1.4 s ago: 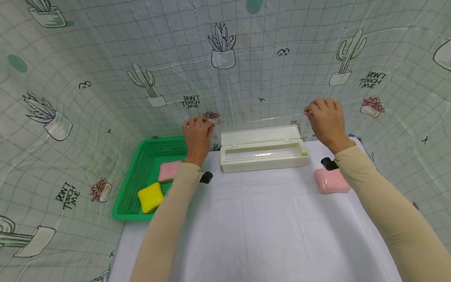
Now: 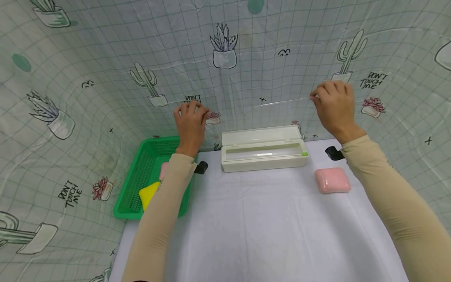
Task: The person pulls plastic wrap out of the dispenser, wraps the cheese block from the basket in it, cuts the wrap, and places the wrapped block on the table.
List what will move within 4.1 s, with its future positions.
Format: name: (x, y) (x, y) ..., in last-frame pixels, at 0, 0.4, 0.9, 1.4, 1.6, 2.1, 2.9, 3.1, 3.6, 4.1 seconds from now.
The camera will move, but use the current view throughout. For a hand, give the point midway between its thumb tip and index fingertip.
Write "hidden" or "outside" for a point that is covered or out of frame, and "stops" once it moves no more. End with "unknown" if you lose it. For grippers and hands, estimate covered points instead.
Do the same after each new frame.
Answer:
clear plastic wrap sheet: (261, 126) (262, 123) (262, 120) (262, 116) (262, 114) (262, 112) (265, 139) (267, 158) (271, 203) (272, 209)
left hand: (211, 111) (210, 105) (208, 97) (205, 89) (205, 88) (203, 83) (207, 142) (215, 175) (230, 241) (231, 258)
right hand: (313, 95) (316, 88) (318, 79) (320, 70) (321, 67) (323, 62) (334, 125) (331, 160) (321, 240) (322, 255)

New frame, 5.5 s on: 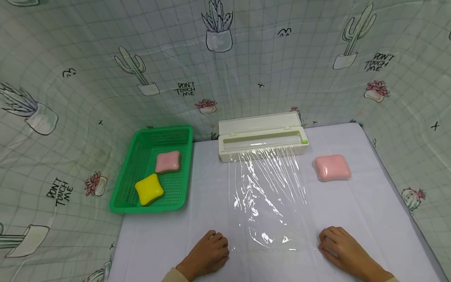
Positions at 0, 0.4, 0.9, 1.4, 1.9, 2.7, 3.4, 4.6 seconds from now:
yellow cheese block: (149, 190) (149, 190) (149, 190) (151, 191) (152, 190) (151, 186) (156, 173) (197, 168)
left hand: (230, 253) (206, 208) (169, 174) (159, 180) (156, 185) (156, 180) (160, 167) (199, 165)

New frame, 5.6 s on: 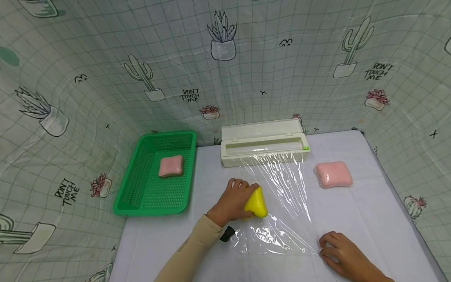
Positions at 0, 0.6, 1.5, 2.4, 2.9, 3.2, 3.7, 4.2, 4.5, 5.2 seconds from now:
clear plastic wrap sheet: (272, 204) (272, 203) (271, 202) (272, 201) (270, 194) (270, 194) (269, 194) (269, 194) (269, 193) (268, 189)
yellow cheese block: (255, 202) (270, 217) (272, 221) (270, 218) (270, 218) (270, 218) (270, 218) (269, 216) (269, 216) (269, 207)
left hand: (257, 198) (272, 214) (277, 218) (238, 240) (236, 225) (237, 221) (241, 217) (266, 226) (266, 224) (262, 210)
right hand: (321, 253) (321, 254) (320, 253) (320, 252) (316, 225) (314, 220) (305, 216) (283, 229) (281, 224) (280, 208)

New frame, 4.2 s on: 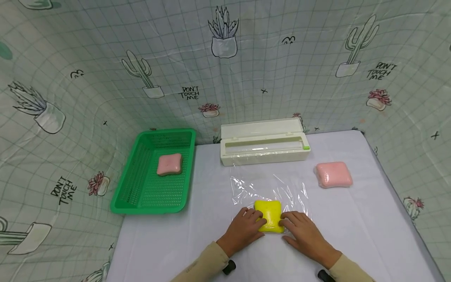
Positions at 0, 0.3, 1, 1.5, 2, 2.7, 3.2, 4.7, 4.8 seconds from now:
clear plastic wrap sheet: (268, 193) (268, 193) (268, 188) (267, 182) (266, 180) (266, 179) (266, 176) (265, 172) (265, 172)
yellow cheese block: (268, 216) (268, 216) (269, 207) (267, 199) (266, 189) (265, 184) (264, 180) (264, 173) (264, 173)
left hand: (265, 226) (265, 224) (262, 210) (262, 198) (261, 187) (261, 183) (260, 183) (259, 177) (259, 178)
right hand: (282, 229) (281, 224) (280, 208) (274, 199) (272, 186) (269, 176) (267, 183) (303, 149) (303, 149)

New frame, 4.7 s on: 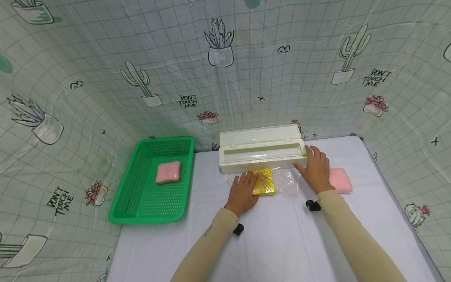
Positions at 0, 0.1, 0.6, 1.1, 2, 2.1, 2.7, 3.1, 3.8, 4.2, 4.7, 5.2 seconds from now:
small green cutter slider: (304, 154) (304, 154) (304, 154) (304, 154) (304, 154) (304, 154) (304, 154) (306, 156) (304, 156) (301, 155) (299, 154) (281, 157)
left hand: (258, 184) (258, 184) (259, 184) (272, 176) (297, 161) (299, 159) (304, 157) (303, 153) (300, 155) (297, 154) (294, 155) (276, 157)

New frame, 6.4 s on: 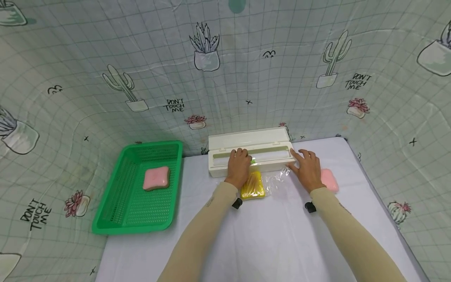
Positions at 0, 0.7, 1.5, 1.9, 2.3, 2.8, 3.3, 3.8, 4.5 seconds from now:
small green cutter slider: (254, 161) (230, 165) (223, 165) (217, 166) (216, 166) (213, 166) stops
left hand: (251, 162) (231, 164) (223, 165) (217, 164) (216, 164) (212, 164) (212, 168) (220, 174) (225, 177)
right hand: (290, 157) (289, 157) (290, 157) (290, 157) (290, 157) (290, 157) (289, 156) (291, 160) (287, 170)

